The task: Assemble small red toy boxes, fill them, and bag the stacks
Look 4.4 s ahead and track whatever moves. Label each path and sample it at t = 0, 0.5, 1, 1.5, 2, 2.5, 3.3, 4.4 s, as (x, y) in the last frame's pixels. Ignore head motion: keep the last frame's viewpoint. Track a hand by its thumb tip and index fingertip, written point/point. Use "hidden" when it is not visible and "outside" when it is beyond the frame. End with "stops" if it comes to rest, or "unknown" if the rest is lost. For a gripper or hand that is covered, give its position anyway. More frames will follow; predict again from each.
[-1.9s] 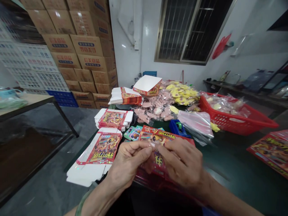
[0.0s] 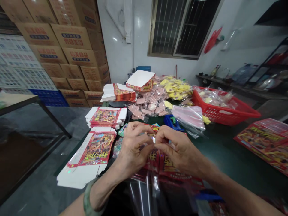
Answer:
stack of red toy boxes: (160, 163) (160, 163) (160, 163) (160, 163) (160, 163) (160, 163) (160, 163) (162, 147)
clear plastic bag: (151, 180) (147, 174) (153, 179) (160, 172) (158, 152) (157, 149) (156, 150) (160, 151)
left hand: (153, 142)/(155, 147) (144, 133)/(143, 140) (142, 133)/(141, 137) (141, 133)/(139, 136) (142, 124)/(137, 131) (142, 123)/(137, 128) (141, 122)/(136, 128) (141, 119)/(139, 126)

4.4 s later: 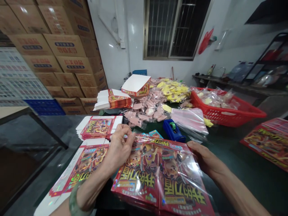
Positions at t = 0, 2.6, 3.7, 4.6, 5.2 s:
stack of red toy boxes: (160, 175) (134, 175) (152, 157) (174, 176) (174, 176)
clear plastic bag: (160, 171) (134, 168) (152, 155) (175, 181) (175, 181)
clear plastic bag: hidden hidden (147, 116) outside outside
left hand: (135, 133)/(132, 142) (127, 156)/(123, 151) (110, 156)/(123, 145) outside/(163, 205) outside
right hand: (187, 144)/(190, 150) (186, 141)/(163, 145) (163, 120)/(167, 127) (250, 200)/(239, 205) (253, 183)/(256, 187)

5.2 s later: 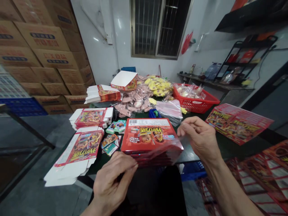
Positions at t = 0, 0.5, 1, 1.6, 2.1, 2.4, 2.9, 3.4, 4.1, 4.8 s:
clear plastic bag: (158, 153) (160, 184) (150, 177) (158, 180) (154, 137) (146, 136) (147, 138) (155, 138) (149, 144) (155, 162)
left hand: (133, 168)/(138, 166) (131, 158)/(132, 159) (127, 148)/(128, 147) (126, 148)/(127, 150) (129, 130)/(128, 139) (132, 128)/(132, 136) (115, 132)/(118, 141) (127, 139)/(131, 152) (126, 144)/(126, 146) (130, 147)/(132, 150)
right hand: (182, 124)/(183, 127) (210, 190)/(202, 150) (172, 178)/(185, 168) (175, 173)/(180, 169) (179, 127)/(179, 132) (143, 135)/(145, 114) (130, 130)/(132, 134) (136, 146)/(129, 144) (132, 146)/(128, 145) (136, 141)/(140, 147)

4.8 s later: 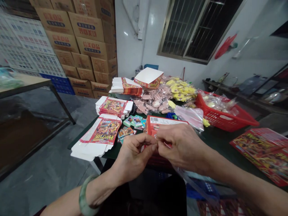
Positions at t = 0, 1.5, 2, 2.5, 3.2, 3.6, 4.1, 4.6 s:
clear plastic bag: (187, 171) (179, 160) (180, 165) (175, 160) (168, 149) (171, 149) (180, 144) (178, 141)
left hand: (159, 146)/(160, 150) (156, 149)/(155, 150) (154, 132)/(152, 132) (156, 126)/(152, 124) (155, 123)/(152, 121) (153, 124)/(150, 122) (159, 133)/(156, 119) (157, 125)/(155, 122)
right hand: (164, 142)/(168, 149) (171, 125)/(171, 132) unknown

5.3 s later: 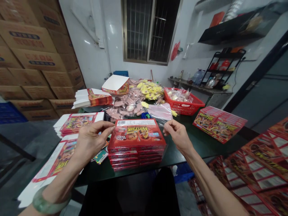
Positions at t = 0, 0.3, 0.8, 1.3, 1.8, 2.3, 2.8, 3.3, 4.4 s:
clear plastic bag: (139, 135) (136, 132) (135, 131) (137, 133) (139, 134) (134, 131) (133, 132) (133, 134) (133, 136)
left hand: (115, 128)/(116, 127) (116, 125)/(115, 123) (113, 124)/(111, 116) (116, 139)/(114, 136) (111, 141)/(113, 147) (109, 131)/(107, 139) (111, 133)/(107, 141) (111, 133)/(107, 141) (115, 124)/(112, 128)
right hand: (164, 125)/(166, 129) (160, 122)/(161, 126) (155, 126)/(156, 130) (159, 125)/(159, 127) (164, 124)/(162, 125) (156, 122)/(159, 127) (154, 123)/(158, 128) (153, 126)/(158, 130) (152, 126)/(159, 127)

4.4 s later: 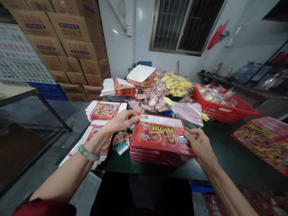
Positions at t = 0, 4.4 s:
stack of red toy boxes: (160, 140) (177, 153)
clear plastic bag: (160, 137) (171, 147)
right hand: (184, 130)/(191, 132) (185, 192)/(189, 168)

